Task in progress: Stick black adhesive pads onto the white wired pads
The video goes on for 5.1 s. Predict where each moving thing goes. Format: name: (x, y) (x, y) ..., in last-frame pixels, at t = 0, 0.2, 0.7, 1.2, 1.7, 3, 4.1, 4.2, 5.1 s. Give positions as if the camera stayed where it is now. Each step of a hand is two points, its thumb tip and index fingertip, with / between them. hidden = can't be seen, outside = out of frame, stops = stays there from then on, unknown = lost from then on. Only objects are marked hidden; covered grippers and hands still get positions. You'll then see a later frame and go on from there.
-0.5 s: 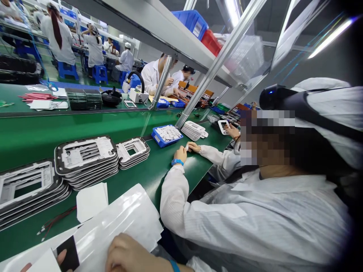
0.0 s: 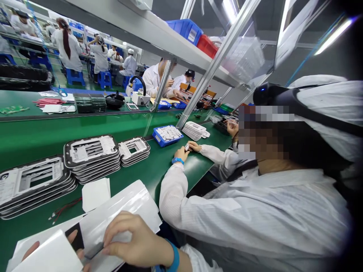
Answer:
white wired pad: hidden hidden (93, 262) outside outside outside outside outside outside
black adhesive pad: (95, 251) (105, 229) (115, 235) (80, 263) (77, 262) (80, 255) (82, 252) (81, 248) outside
right hand: (97, 255)/(108, 253) (111, 232)/(116, 234) (119, 227)/(119, 225) (85, 245)/(101, 201) (84, 244)/(100, 201) (86, 238)/(101, 204) (76, 248)/(78, 237) (75, 243)/(70, 244) outside

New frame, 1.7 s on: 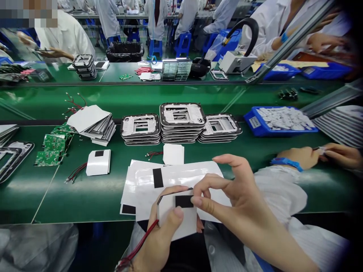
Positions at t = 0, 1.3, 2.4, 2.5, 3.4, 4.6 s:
white wired pad: (178, 215) (177, 213) (179, 211) (178, 210) (130, 171) (92, 167)
white wired pad: hidden hidden hidden hidden (126, 201) (82, 197)
black adhesive pad: (184, 201) (183, 197) (181, 195) (179, 191) (125, 157) hidden
left hand: (179, 205)/(179, 188) (180, 200)/(179, 187) (180, 198)/(174, 178) unknown
right hand: (194, 193)/(210, 165) (192, 189)/(208, 167) (181, 190)/(179, 183) (180, 186)/(171, 183) (120, 154)/(129, 160) (92, 155)/(96, 154)

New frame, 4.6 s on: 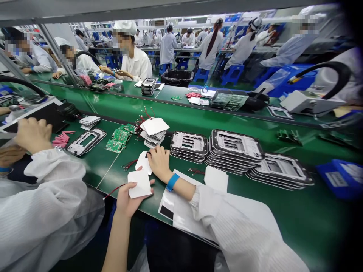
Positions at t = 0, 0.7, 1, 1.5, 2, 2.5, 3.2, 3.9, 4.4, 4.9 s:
white wired pad: (139, 184) (162, 180) (180, 188) (181, 189) (183, 187) (183, 188) (228, 224) (227, 234) (228, 231) (222, 233)
black adhesive pad: hidden (197, 190) (197, 190) (197, 190) (198, 189) (200, 184) (243, 230) (232, 225) (231, 223) (228, 219)
left hand: (139, 182)/(139, 166) (166, 169)/(164, 163) (177, 178)/(175, 172) (175, 182)/(175, 174) (178, 182)/(180, 171) (180, 183)/(179, 170) (239, 254)/(236, 209) (224, 225)/(232, 218) (225, 225)/(234, 216) (221, 221)/(224, 216)
right hand: (149, 153)/(149, 153) (213, 198)/(208, 198) (205, 191)/(201, 189) (204, 188)/(201, 190) (208, 191)/(203, 192) (210, 185)/(205, 186) (253, 226)/(252, 208) (242, 223)/(273, 238) (241, 222)/(271, 237) (237, 220)/(264, 237)

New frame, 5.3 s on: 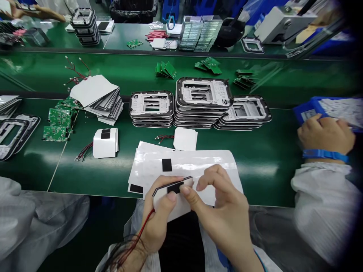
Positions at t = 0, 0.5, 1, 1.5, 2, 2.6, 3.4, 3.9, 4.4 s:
white wired pad: (174, 199) (171, 190) (167, 162) (142, 160) (102, 146) (100, 145) (106, 140) stops
white wired pad: hidden hidden (152, 188) (144, 189) (145, 184) (146, 182) (142, 160) stops
black adhesive pad: (175, 187) (175, 169) (167, 148) (139, 144) hidden hidden (106, 130) stops
left hand: (173, 190)/(178, 179) (175, 194)/(167, 168) (150, 178)/(158, 161) (139, 175)/(153, 166) (141, 174)/(154, 167) (143, 171)/(153, 163) (126, 157)/(136, 146) (133, 160)/(137, 146) (132, 160)/(137, 147)
right hand: (185, 183)/(198, 194) (178, 167)/(172, 169) (163, 142)/(168, 149) (132, 138)/(139, 147) (104, 132)/(105, 132) (103, 159)/(99, 139) (174, 159)/(171, 160) (173, 158)/(170, 162) (175, 159)/(175, 164)

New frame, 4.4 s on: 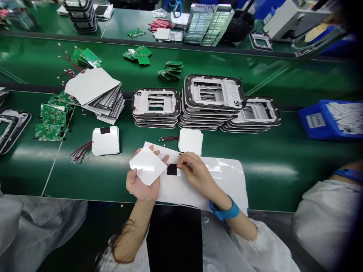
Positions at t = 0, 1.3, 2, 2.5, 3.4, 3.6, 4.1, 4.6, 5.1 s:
white wired pad: (148, 165) (186, 227) (187, 227) (187, 225) (181, 211) (185, 212) (167, 172) (99, 146) (103, 147)
black adhesive pad: (172, 167) (195, 221) (195, 218) (193, 214) (182, 197) (187, 196) (166, 154) hidden hidden
left hand: (135, 166)/(140, 151) (181, 226)/(186, 202) (187, 226)/(187, 205) (188, 220)/(188, 202) (178, 202)/(178, 192) (183, 199)/(185, 192) (160, 184)/(164, 178) (100, 159)/(94, 157) (102, 159)/(98, 160)
right hand: (180, 163)/(180, 168) (208, 214)/(235, 196) (211, 214)/(226, 214) (208, 211)/(217, 214) (196, 192)/(217, 198) (190, 195)/(192, 187) (165, 150)/(168, 160) (94, 135)/(98, 130) (102, 144)/(105, 138)

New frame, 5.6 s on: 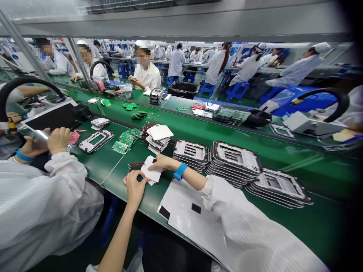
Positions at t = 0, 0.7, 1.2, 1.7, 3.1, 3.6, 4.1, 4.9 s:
stack of white wired pads: (151, 169) (158, 167) (165, 167) (188, 108) hidden (168, 128) (160, 128) (158, 124)
left hand: (146, 177)/(144, 176) (147, 178)/(149, 176) (142, 176)/(147, 176) (173, 158)/(175, 162) (162, 151)/(163, 152) (140, 122)/(137, 119) (68, 125)/(61, 129) (139, 132)/(138, 130)
right hand: (149, 165)/(150, 164) (160, 169)/(158, 161) (163, 167)/(164, 159) (183, 103)/(182, 104) (158, 116)/(166, 116) (151, 141)/(162, 120) (156, 143)/(157, 123) (158, 142)/(158, 122)

